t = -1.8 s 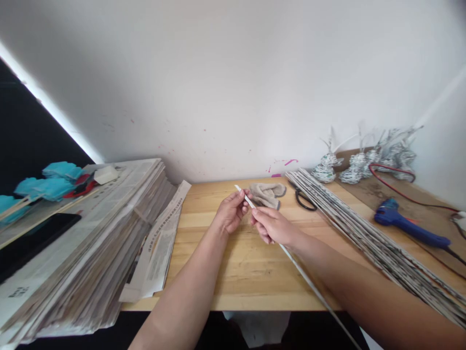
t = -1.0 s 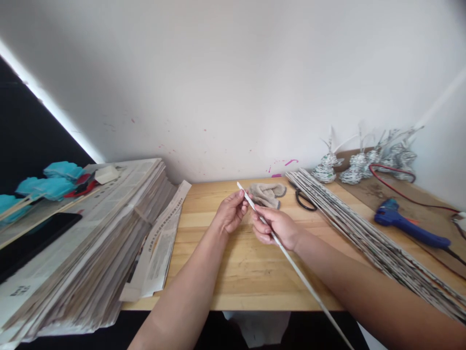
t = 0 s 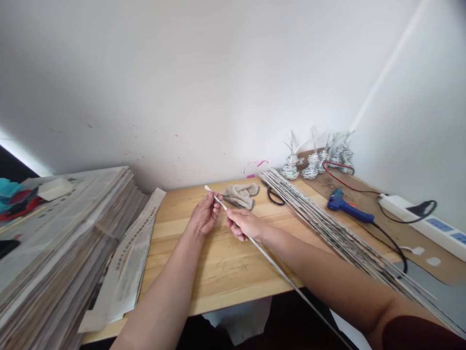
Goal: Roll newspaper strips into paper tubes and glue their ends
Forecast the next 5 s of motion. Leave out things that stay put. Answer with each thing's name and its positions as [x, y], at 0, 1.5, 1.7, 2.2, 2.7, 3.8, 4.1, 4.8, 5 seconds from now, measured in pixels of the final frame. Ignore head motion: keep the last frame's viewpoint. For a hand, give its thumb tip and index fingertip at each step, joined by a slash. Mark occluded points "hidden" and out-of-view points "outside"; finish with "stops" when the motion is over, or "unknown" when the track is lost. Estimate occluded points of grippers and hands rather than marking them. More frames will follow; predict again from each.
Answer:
rolled newspaper tube: [274, 263] [325, 239] hidden hidden hidden hidden hidden hidden hidden
long newspaper strip: [128, 259] [128, 259] [128, 259] [128, 259] [128, 259] [156, 238] [201, 259] [221, 252] [222, 253]
thin wooden stick: hidden hidden hidden hidden [222, 216] [218, 218] [212, 226] hidden hidden
left hand: [212, 191]/[216, 194] [207, 193]/[212, 191] [207, 194]/[212, 192] [208, 194]/[211, 194] [205, 190]/[210, 197] [169, 217]/[163, 208] [193, 210]/[191, 206] [204, 217]/[198, 203] [205, 220]/[198, 205]
right hand: [226, 208]/[229, 225] [284, 217]/[282, 198] [307, 217]/[303, 197] [242, 206]/[245, 210] [221, 207]/[223, 211] [217, 206]/[221, 213] [209, 215]/[210, 225] [209, 214]/[211, 224] [210, 215]/[213, 220]

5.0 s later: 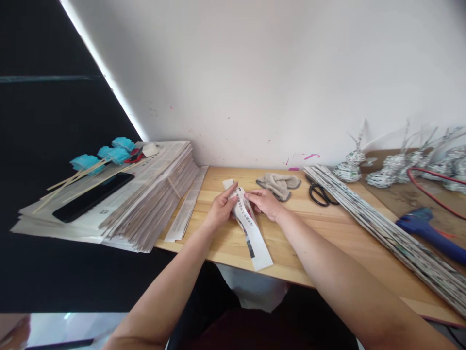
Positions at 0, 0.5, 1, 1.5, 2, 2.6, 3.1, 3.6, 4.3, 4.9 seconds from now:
long newspaper strip: [248, 226] [252, 252] [248, 242] [247, 243] [242, 237] [249, 219] [231, 216] [231, 217] [241, 226] [250, 227]
thin wooden stick: hidden hidden hidden hidden hidden hidden hidden [251, 189] [258, 177] hidden
left hand: [239, 197]/[235, 183] [272, 328]/[285, 321] [257, 315]/[263, 307] [224, 225]/[231, 213] [236, 180]/[241, 179] [228, 164]/[243, 164] [224, 163]/[237, 161] [240, 168]/[245, 170] [252, 174]/[250, 199] [245, 178]/[256, 192]
right hand: [244, 194]/[246, 199] [249, 191]/[252, 193] [248, 192]/[252, 193] [243, 203]/[243, 203] [243, 219]/[239, 219] [246, 188]/[249, 206] [243, 195]/[240, 202] [255, 183]/[250, 191] [259, 181]/[253, 184] [252, 183]/[254, 181]

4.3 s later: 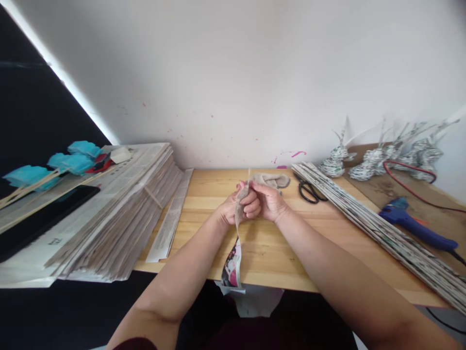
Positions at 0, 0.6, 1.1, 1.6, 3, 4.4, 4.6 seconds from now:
long newspaper strip: [236, 245] [241, 240] [240, 246] [245, 242] [253, 237] [256, 239] [256, 239]
left hand: [241, 176]/[242, 204] [235, 181]/[248, 195] [243, 291]/[257, 283] unknown
right hand: [250, 184]/[244, 187] [243, 187]/[245, 184] [243, 192]/[242, 188] [241, 194]/[242, 192] [264, 180]/[270, 186] [265, 186]/[271, 184] [270, 182]/[271, 187]

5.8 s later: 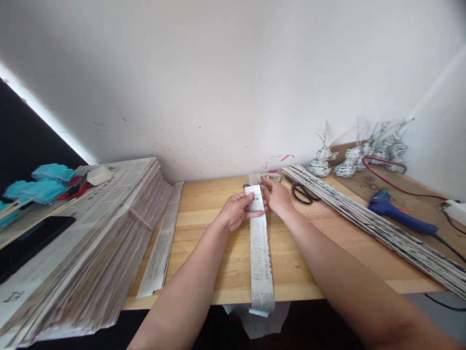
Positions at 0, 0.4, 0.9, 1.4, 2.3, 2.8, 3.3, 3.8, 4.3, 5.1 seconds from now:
long newspaper strip: [260, 250] [258, 250] [258, 251] [259, 251] [261, 254] [264, 255] [278, 252] [290, 241] stops
left hand: [255, 195]/[262, 196] [253, 194]/[260, 194] [250, 192]/[258, 194] [252, 194]/[262, 195] [262, 199]/[266, 201] [260, 199]/[268, 201] [255, 193]/[264, 190] [246, 188]/[255, 180] stops
right hand: [261, 185]/[258, 180] [258, 179]/[255, 185] [260, 179]/[253, 185] [262, 189]/[258, 197] [263, 193]/[260, 195] [263, 192]/[263, 194] [265, 191]/[259, 192] [266, 202]/[261, 198] [265, 204]/[260, 198] [265, 207]/[261, 201]

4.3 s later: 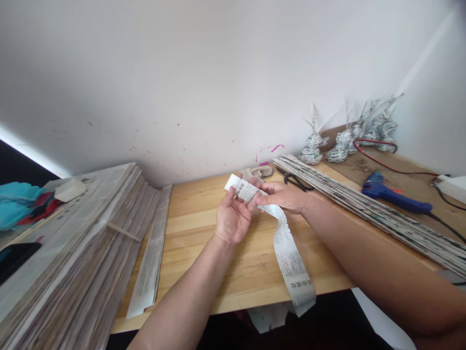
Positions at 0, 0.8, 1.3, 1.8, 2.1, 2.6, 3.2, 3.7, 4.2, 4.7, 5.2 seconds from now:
long newspaper strip: [284, 240] [286, 240] [276, 249] [271, 254] [270, 254] [268, 254] stops
left hand: [233, 186]/[241, 175] [234, 186]/[244, 176] [248, 192]/[260, 189] [256, 194]/[260, 196] [254, 193]/[260, 198] [257, 192]/[261, 200] [261, 195]/[264, 199] [263, 199]/[266, 202] [258, 199]/[264, 199] [260, 197]/[263, 202] [259, 196]/[261, 203]
right hand: [255, 202]/[251, 195] [256, 205]/[251, 198] [262, 174]/[252, 190] [258, 189]/[252, 196] [257, 192]/[253, 199] [256, 193]/[250, 197] [255, 189]/[255, 195] stops

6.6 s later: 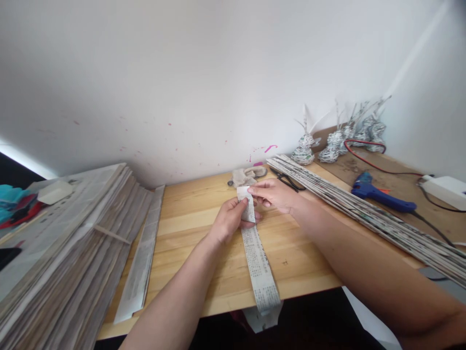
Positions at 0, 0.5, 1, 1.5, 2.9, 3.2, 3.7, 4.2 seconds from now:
right hand: [247, 190]/[249, 197] [245, 190]/[248, 195] [246, 191]/[246, 196] [245, 192]/[250, 194] [246, 191]/[247, 198] [245, 197]/[247, 198] [252, 184]/[253, 177] [256, 177]/[257, 187]

